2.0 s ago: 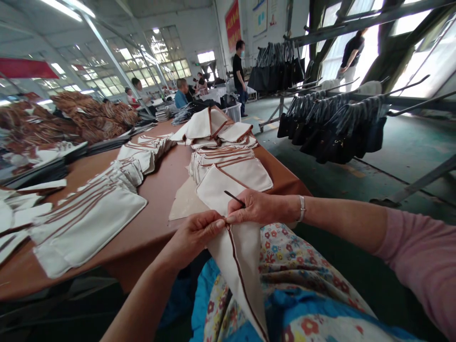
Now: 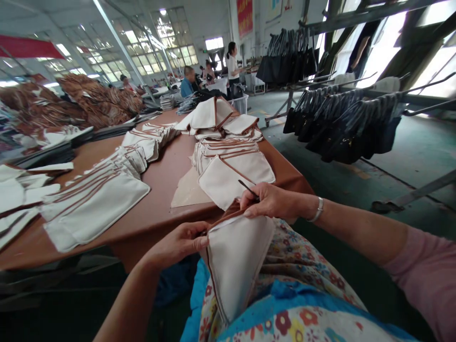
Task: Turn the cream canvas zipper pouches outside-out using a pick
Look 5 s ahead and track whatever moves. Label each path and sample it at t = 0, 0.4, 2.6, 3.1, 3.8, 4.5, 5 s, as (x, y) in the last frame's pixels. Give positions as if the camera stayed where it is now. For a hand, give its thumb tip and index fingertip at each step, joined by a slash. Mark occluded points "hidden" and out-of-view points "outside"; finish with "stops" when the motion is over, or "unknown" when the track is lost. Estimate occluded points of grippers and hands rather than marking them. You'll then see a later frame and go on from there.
red-handled metal pick: (252, 193) (241, 170) hidden hidden (239, 216) (238, 213) (242, 220)
cream canvas zipper pouch: (238, 258) (229, 229) hidden hidden (226, 265) (234, 265) (232, 267)
left hand: (209, 242)/(216, 241) (224, 186)/(224, 197) unknown
right hand: (247, 216)/(245, 213) (226, 195)/(220, 182) unknown

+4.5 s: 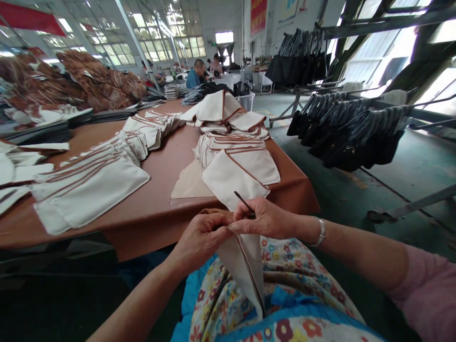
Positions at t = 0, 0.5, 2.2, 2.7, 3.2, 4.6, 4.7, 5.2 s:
red-handled metal pick: (249, 208) (252, 215) (231, 187) (240, 177) (245, 172) (254, 187) (256, 189) (254, 193)
cream canvas zipper pouch: (244, 261) (241, 262) (231, 214) (236, 144) (238, 109) stops
cream canvas zipper pouch: (229, 179) (229, 179) (229, 179) (229, 179) (230, 184) (240, 233) (247, 234) (249, 239)
right hand: (234, 229)/(242, 228) (240, 229)/(239, 235) (224, 205)/(226, 206) unknown

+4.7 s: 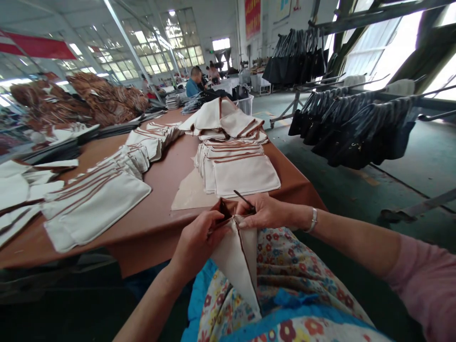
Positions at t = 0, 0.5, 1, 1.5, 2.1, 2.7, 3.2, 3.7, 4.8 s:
red-handled metal pick: (249, 204) (247, 210) (243, 212) (242, 215) (247, 218) (249, 216) (252, 215) (256, 210) (233, 198)
cream canvas zipper pouch: (239, 256) (238, 266) (234, 265) (234, 273) (237, 273) (237, 280) (243, 274) (246, 268) (210, 282)
left hand: (227, 230)/(221, 219) (228, 231)/(232, 235) (229, 235)/(227, 242) (231, 238)/(230, 246) (234, 241)/(232, 248) (236, 234)/(239, 252) (239, 241)/(235, 253) (233, 255)/(231, 256) (223, 246)/(214, 252)
right hand: (242, 232)/(243, 226) (236, 232)/(239, 231) (238, 234)/(236, 233) (232, 239)/(235, 234) (238, 236)/(237, 236) (244, 244)/(239, 246) (240, 230)/(245, 236) (245, 233)/(250, 236) (222, 222)/(217, 214)

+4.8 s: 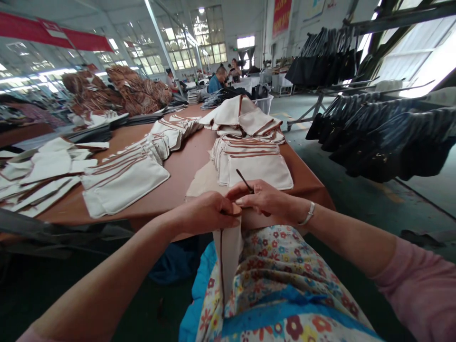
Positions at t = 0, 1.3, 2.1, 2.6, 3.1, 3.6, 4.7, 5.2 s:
red-handled metal pick: (249, 187) (263, 198) (267, 199) (270, 199) (274, 201) (271, 200) (298, 240) (299, 242)
cream canvas zipper pouch: (232, 242) (256, 244) (258, 250) (261, 249) (263, 251) (263, 250) (269, 251) (270, 251)
left hand: (237, 225)/(229, 229) (250, 216)/(250, 223) (255, 214)/(251, 227) (259, 217)/(251, 228) (238, 197)/(251, 226) (250, 218)/(255, 225) (259, 223)/(262, 225) (261, 223)/(264, 225)
right hand: (237, 206)/(232, 200) (249, 211)/(253, 214) (261, 221)/(260, 227) (259, 213)/(264, 222) (258, 217)/(265, 223) (257, 212)/(261, 216) (278, 232)/(285, 249) (277, 233)/(285, 250)

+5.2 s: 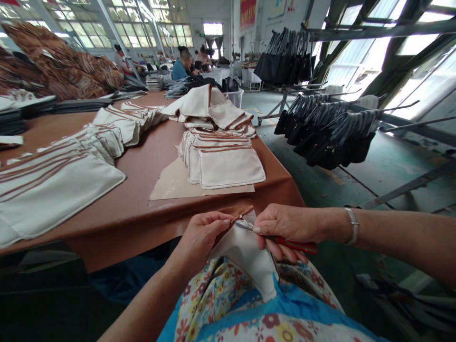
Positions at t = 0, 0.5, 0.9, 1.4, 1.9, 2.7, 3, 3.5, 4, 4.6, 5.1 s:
red-handled metal pick: (274, 237) (272, 244) (269, 242) (278, 238) (279, 242) (282, 251) (292, 256) (286, 249) (288, 233) (286, 253) (301, 196)
cream canvas zipper pouch: (247, 253) (247, 256) (247, 257) (252, 257) (254, 258) (255, 261) (258, 261) (263, 264) (265, 261) (265, 268) (265, 268)
left hand: (236, 224)/(239, 225) (239, 223)/(239, 231) (240, 225)/(240, 234) (242, 226)/(242, 236) (241, 232)/(244, 234) (249, 245)/(248, 238) (248, 246)/(248, 239) (247, 249)/(253, 241) (255, 249)/(255, 245) (253, 254)/(255, 250) (256, 270)/(258, 270)
right hand: (253, 232)/(261, 249) (253, 233)/(259, 250) (252, 232)/(259, 251) (260, 233)/(269, 250) (263, 237)/(274, 254) (264, 242)/(272, 263) (272, 249)/(282, 269) (269, 245)/(279, 263) (269, 227)/(276, 244) (267, 247)/(278, 266) (278, 189)/(283, 206)

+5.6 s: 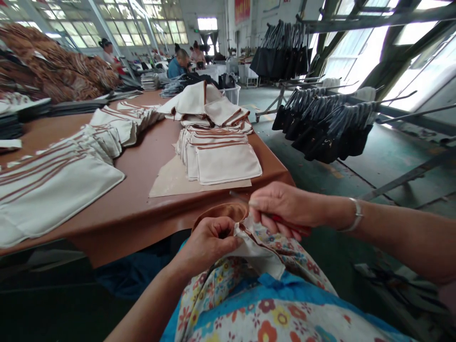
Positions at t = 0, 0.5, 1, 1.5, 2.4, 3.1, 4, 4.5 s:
red-handled metal pick: (268, 214) (226, 193) (229, 193) (233, 193) (241, 192) (237, 204) (209, 128) (261, 139)
cream canvas zipper pouch: (256, 254) (233, 238) (234, 237) (230, 241) (236, 241) (237, 238) (218, 99) (218, 99)
left hand: (242, 239)/(238, 242) (221, 216)/(227, 222) (209, 213)/(215, 213) (213, 204)/(220, 221) (228, 212)/(220, 224) (229, 209)/(221, 210) (209, 167)/(211, 158) (221, 155)/(222, 147)
right hand: (250, 204)/(257, 220) (223, 218)/(221, 212) (222, 207)/(222, 207) (228, 212)/(224, 215) (233, 214)/(237, 213) (230, 231)/(224, 217) (197, 116)/(197, 121) (251, 138)/(253, 139)

